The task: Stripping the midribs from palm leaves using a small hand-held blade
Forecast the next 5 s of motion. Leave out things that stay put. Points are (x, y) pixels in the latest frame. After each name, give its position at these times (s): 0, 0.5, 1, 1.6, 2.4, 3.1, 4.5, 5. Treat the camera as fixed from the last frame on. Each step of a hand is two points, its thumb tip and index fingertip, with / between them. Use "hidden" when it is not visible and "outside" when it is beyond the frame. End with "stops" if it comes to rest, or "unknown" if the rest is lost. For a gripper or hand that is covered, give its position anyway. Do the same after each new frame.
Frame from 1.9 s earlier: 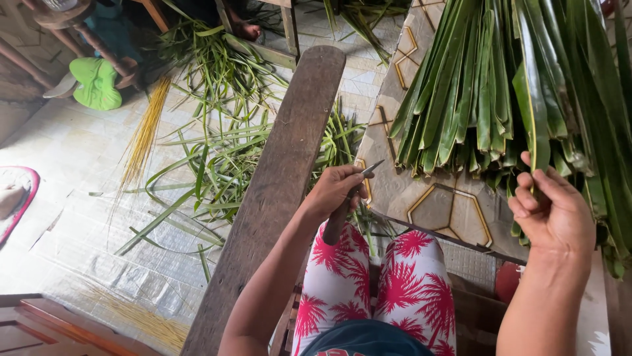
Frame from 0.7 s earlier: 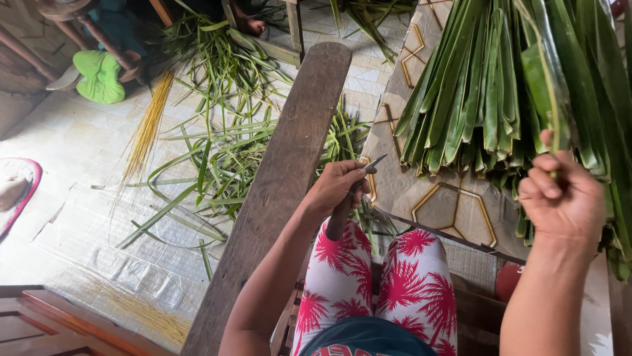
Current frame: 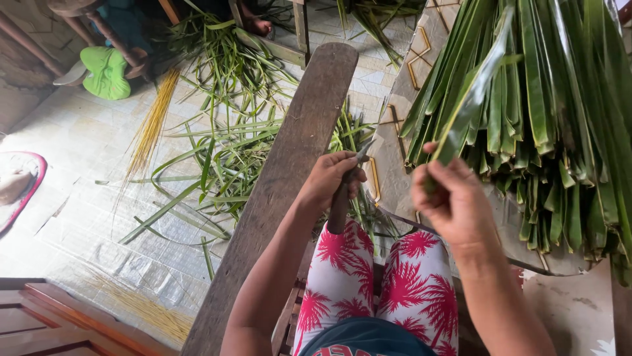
small knife with wooden handle: (348, 186) (341, 194) (346, 195) (261, 184) (256, 177) (280, 153) (330, 191) (331, 189)
green palm leaf with midrib: (472, 99) (441, 119) (441, 118) (390, 125) (186, 112) (281, 89) (283, 88) (277, 94)
left hand: (353, 159)/(360, 157) (368, 167)/(370, 163) (375, 192)/(378, 188) (290, 194)/(299, 181) (252, 137)/(249, 148) (305, 157)/(292, 148) (333, 165)/(340, 161) (331, 163)/(337, 157)
right hand: (434, 163)/(427, 151) (347, 220)/(343, 214) (469, 145)/(466, 147) (515, 130)/(527, 121) (379, 161)/(381, 144) (361, 162)/(362, 162) (353, 151)/(358, 161) (349, 152)/(357, 153)

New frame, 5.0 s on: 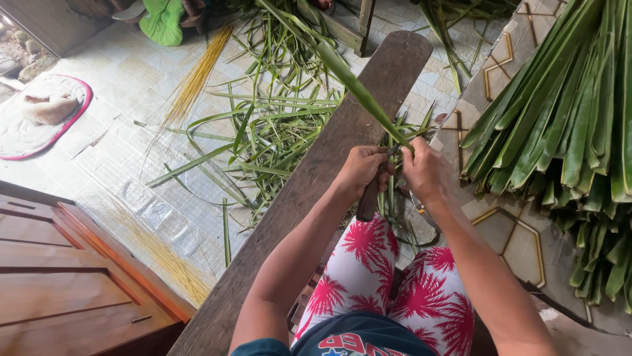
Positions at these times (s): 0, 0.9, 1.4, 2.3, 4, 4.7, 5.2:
small knife with wooden handle: (375, 182) (345, 170) (315, 154) (310, 148) (252, 126) (388, 160) (378, 166)
green palm leaf with midrib: (346, 75) (323, 104) (321, 118) (338, 135) (549, 83) (388, 83) (400, 84)
left hand: (383, 155)/(388, 151) (352, 143)/(355, 140) (319, 129)/(321, 126) (312, 124)/(316, 122) (255, 92)/(252, 98) (409, 122)/(400, 132) (403, 135)/(400, 136)
right hand: (404, 148)/(410, 151) (400, 176)/(407, 175) (413, 198)/(420, 196) (458, 230)/(460, 221) (557, 125)/(564, 123) (405, 157)/(418, 129) (409, 137)/(410, 140)

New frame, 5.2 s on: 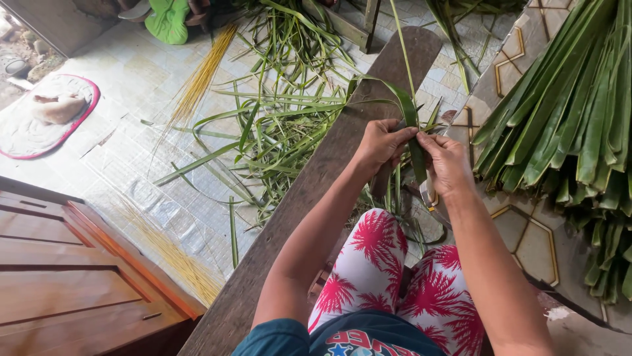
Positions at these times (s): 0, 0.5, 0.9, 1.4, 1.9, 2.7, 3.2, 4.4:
small knife with wooden handle: (387, 163) (384, 155) (337, 134) (345, 133) (344, 131) (346, 129) (350, 141) (381, 176)
green palm leaf with midrib: (409, 79) (483, 52) (434, 66) (373, 95) (394, 77) (413, 158) (442, 210) (425, 173)
left hand: (412, 131)/(409, 133) (405, 108)/(403, 110) (328, 113)/(328, 114) (349, 116)/(356, 100) (351, 107)/(360, 99) (347, 100)/(356, 92) (358, 111)/(367, 106) (395, 154)/(400, 147)
right hand: (419, 133)/(420, 136) (465, 108)/(457, 117) (456, 127)/(448, 132) (425, 154)/(419, 151) (448, 158)/(441, 154) (502, 250)/(484, 250) (520, 301)/(501, 289) (420, 155)/(416, 155)

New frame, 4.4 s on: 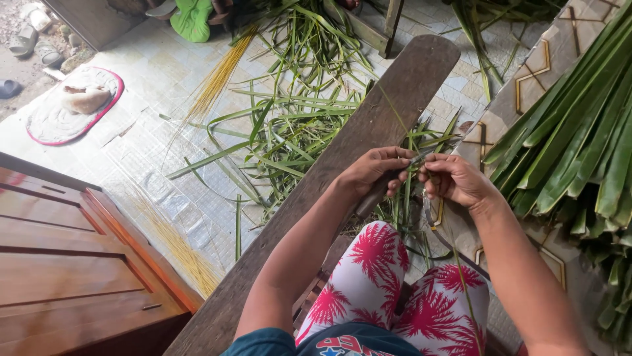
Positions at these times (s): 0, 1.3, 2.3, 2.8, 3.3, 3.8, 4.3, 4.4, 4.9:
small knife with wooden handle: (387, 182) (354, 149) (293, 117) (384, 163) (395, 168) (347, 136) (370, 161) (396, 166) (394, 166)
green palm leaf with midrib: (434, 183) (420, 174) (425, 176) (440, 183) (436, 183) (428, 182) (443, 179) (442, 179) (432, 174)
left hand: (404, 160)/(410, 154) (373, 121)/(378, 115) (295, 88)/(296, 81) (406, 137)/(413, 130) (414, 149)/(420, 142) (358, 106)/(360, 99) (389, 124)/(391, 116) (411, 144)/(416, 133) (408, 146)/(414, 138)
right hand: (431, 163)/(426, 163) (424, 165)/(419, 170) (428, 170)/(427, 176) (436, 149)/(433, 153) (433, 155)/(430, 158) (416, 166)/(416, 173) (436, 152)/(432, 158) (438, 153)/(434, 159) (427, 157)/(426, 162)

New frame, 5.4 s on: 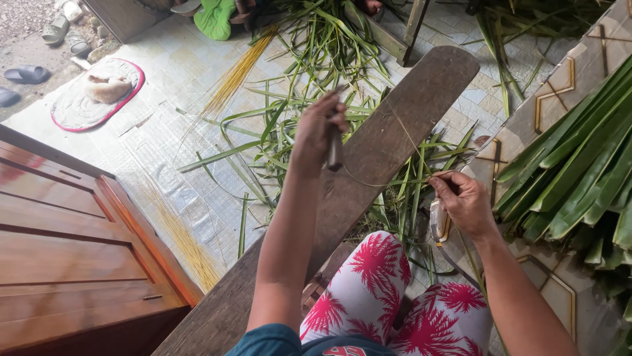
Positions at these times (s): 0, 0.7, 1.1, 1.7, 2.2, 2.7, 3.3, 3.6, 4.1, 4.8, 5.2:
small knife with wooden handle: (335, 133) (390, 168) (327, 135) (408, 179) (386, 168) (342, 145) (394, 177) (367, 161) (325, 148) (307, 106) (396, 184)
green palm leaf with midrib: (439, 190) (445, 188) (442, 192) (455, 190) (443, 188) (445, 190) (444, 189) (437, 191) (451, 189) (459, 195) (445, 191)
left hand: (336, 98)/(338, 89) (408, 146)/(413, 139) (333, 99)/(336, 92) (430, 160)/(440, 152) (404, 143)/(411, 135) (354, 109)/(357, 100) (415, 156)/(422, 150) (386, 132)/(394, 125) (343, 119)/(347, 108) (327, 98)/(319, 77) (424, 146)/(430, 147)
right hand: (432, 180)/(432, 182) (436, 173)/(438, 173) (432, 176)/(432, 175) (456, 167)/(448, 172) (434, 176)/(434, 179) (439, 172)/(436, 172) (440, 173)/(436, 176) (434, 183)/(426, 179) (449, 170)/(439, 165) (454, 163)/(444, 158) (441, 168)/(436, 169)

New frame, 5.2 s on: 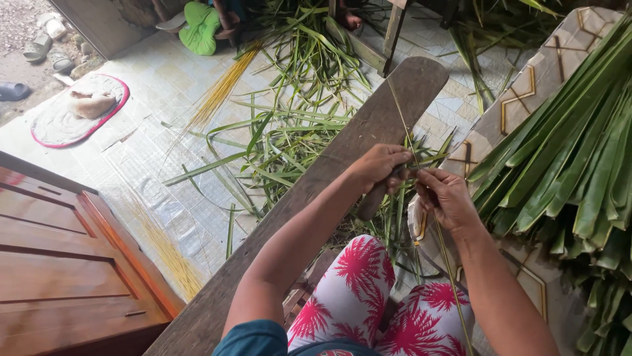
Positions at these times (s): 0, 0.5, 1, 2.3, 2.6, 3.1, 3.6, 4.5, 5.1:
small knife with wooden handle: (381, 188) (370, 182) (335, 119) (379, 174) (364, 164) (365, 166) (372, 177) (360, 181) (328, 163)
green palm leaf with midrib: (427, 193) (425, 198) (423, 194) (404, 188) (391, 191) (391, 180) (413, 178) (399, 178) (393, 192)
left hand: (406, 151)/(412, 152) (408, 148)/(409, 155) (347, 81)/(353, 87) (403, 152)/(400, 160) (377, 137)/(379, 145) (380, 141)/(384, 147) (389, 146)/(395, 150) (384, 162)/(389, 159) (346, 135)/(351, 130)
right hand: (422, 171)/(418, 172) (415, 176)/(414, 179) (418, 176)/(413, 176) (407, 203)/(407, 200) (433, 298)/(433, 293) (464, 210)/(468, 189) (412, 172)/(410, 167) (405, 188)/(404, 183) (407, 213)/(404, 209)

